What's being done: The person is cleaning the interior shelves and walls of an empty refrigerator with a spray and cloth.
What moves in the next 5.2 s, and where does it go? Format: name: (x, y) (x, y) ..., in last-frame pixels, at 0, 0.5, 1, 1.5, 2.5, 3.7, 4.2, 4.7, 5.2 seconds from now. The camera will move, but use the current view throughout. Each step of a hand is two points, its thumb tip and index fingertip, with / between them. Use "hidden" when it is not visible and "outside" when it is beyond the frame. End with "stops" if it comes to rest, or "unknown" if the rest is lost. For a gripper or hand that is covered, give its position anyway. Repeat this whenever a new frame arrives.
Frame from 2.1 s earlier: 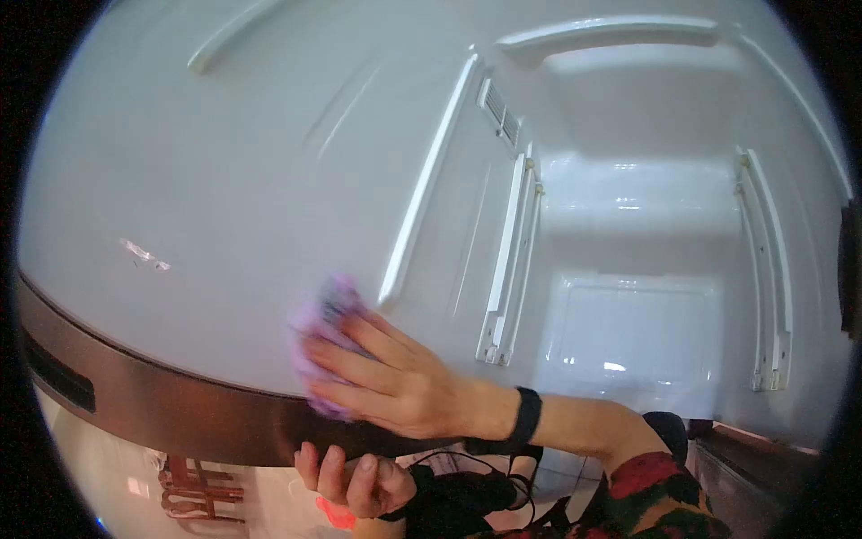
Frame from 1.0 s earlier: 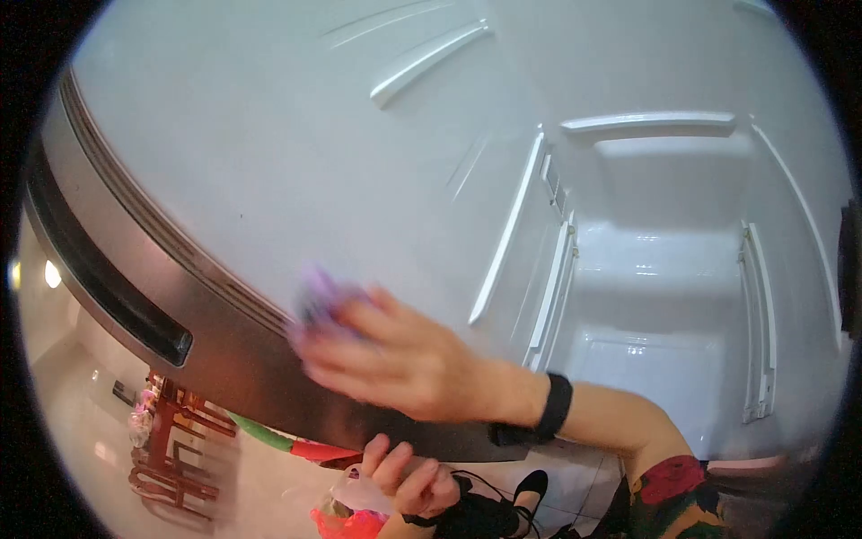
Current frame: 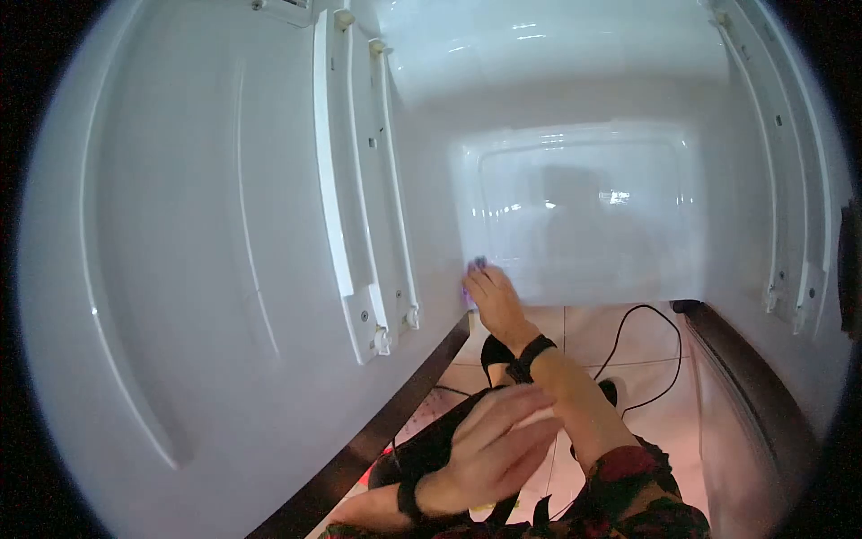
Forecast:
purple cleaning cloth: (473, 280) (413, 314) hidden hidden hidden hidden hidden hidden hidden
left hand: (547, 430)/(557, 411) (490, 489)/(497, 478) unknown
right hand: (481, 287)/(470, 268) (429, 335)/(408, 317) unknown

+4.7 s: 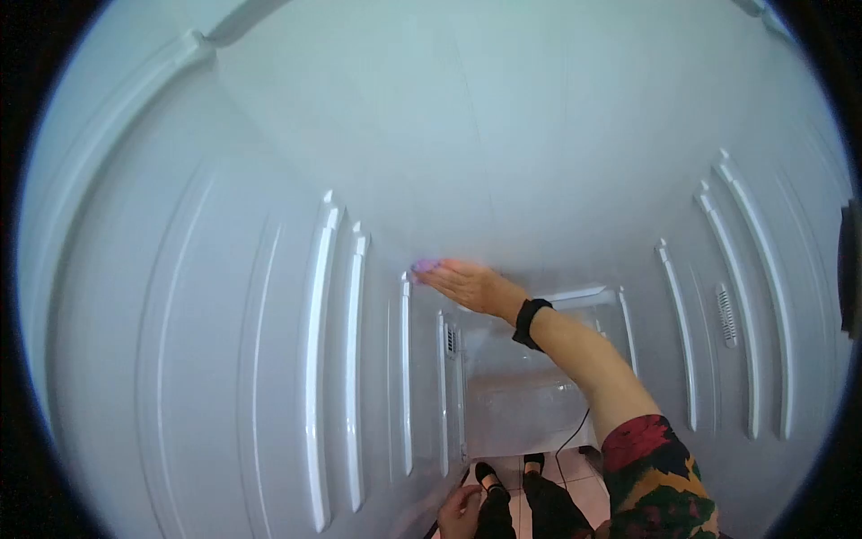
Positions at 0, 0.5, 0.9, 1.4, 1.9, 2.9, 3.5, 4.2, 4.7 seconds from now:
purple cleaning cloth: (427, 269) (481, 75) (527, 230) (500, 212) (521, 168) (634, 88) (699, 73) hidden hidden
left hand: (476, 492)/(476, 487) (469, 498)/(473, 492) (453, 501)/(455, 490) (426, 311)/(405, 289) outside outside outside outside (474, 217)/(439, 190)
right hand: (453, 282)/(424, 274) (511, 119)/(480, 65) (537, 252)/(519, 223) (512, 239)/(495, 208) (493, 202)/(526, 168) (584, 111)/(635, 81) (666, 90)/(714, 75) unknown

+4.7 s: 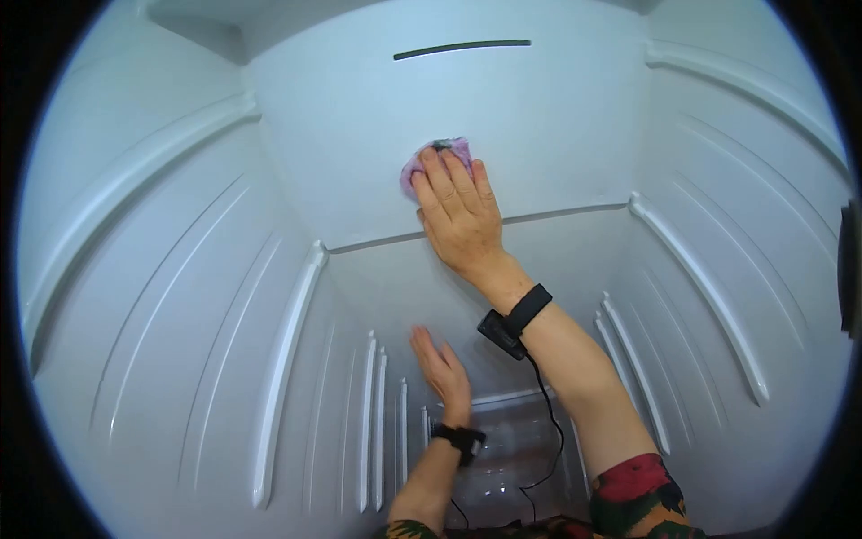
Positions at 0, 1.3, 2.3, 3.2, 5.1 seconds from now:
purple cleaning cloth: (434, 164) outside outside hidden hidden
brown refrigerator door with shelves: hidden outside outside (757, 455) outside
left hand: (453, 356)/(433, 340) (460, 538)/(462, 536) outside unknown
right hand: (429, 201)/(419, 171) (467, 531)/(460, 533) outside unknown

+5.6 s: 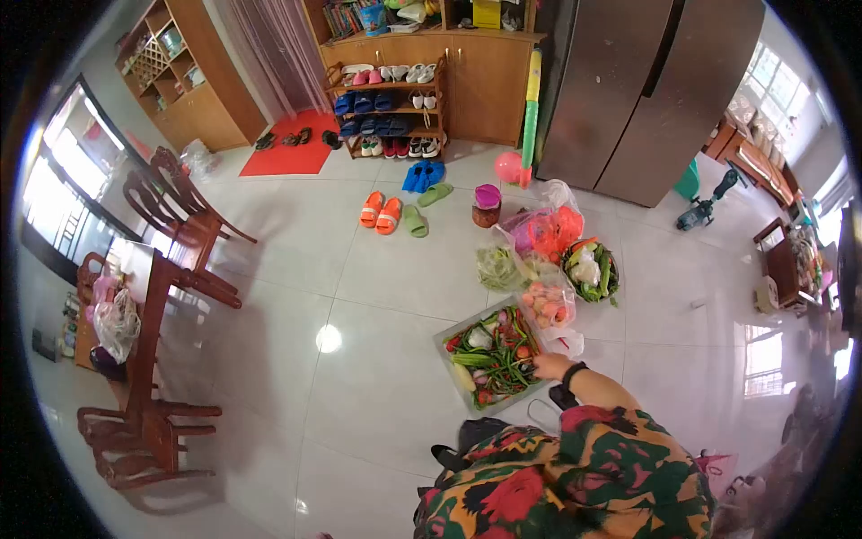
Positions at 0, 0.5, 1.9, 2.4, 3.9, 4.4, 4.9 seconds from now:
purple cleaning cloth: (423, 502) (290, 382) (723, 296) (713, 232) (637, 209) (632, 208) (618, 210)
left hand: (297, 522)/(298, 521) (291, 370)/(294, 367) (722, 283)/(719, 292) (679, 223)/(677, 225) (644, 228)/(645, 230) stops
right hand: (549, 377)/(549, 374) (455, 374)/(456, 364) (724, 297)/(722, 289) (712, 225)/(712, 224) (637, 212)/(635, 208) (625, 215)/(623, 209) (615, 216)/(613, 209)

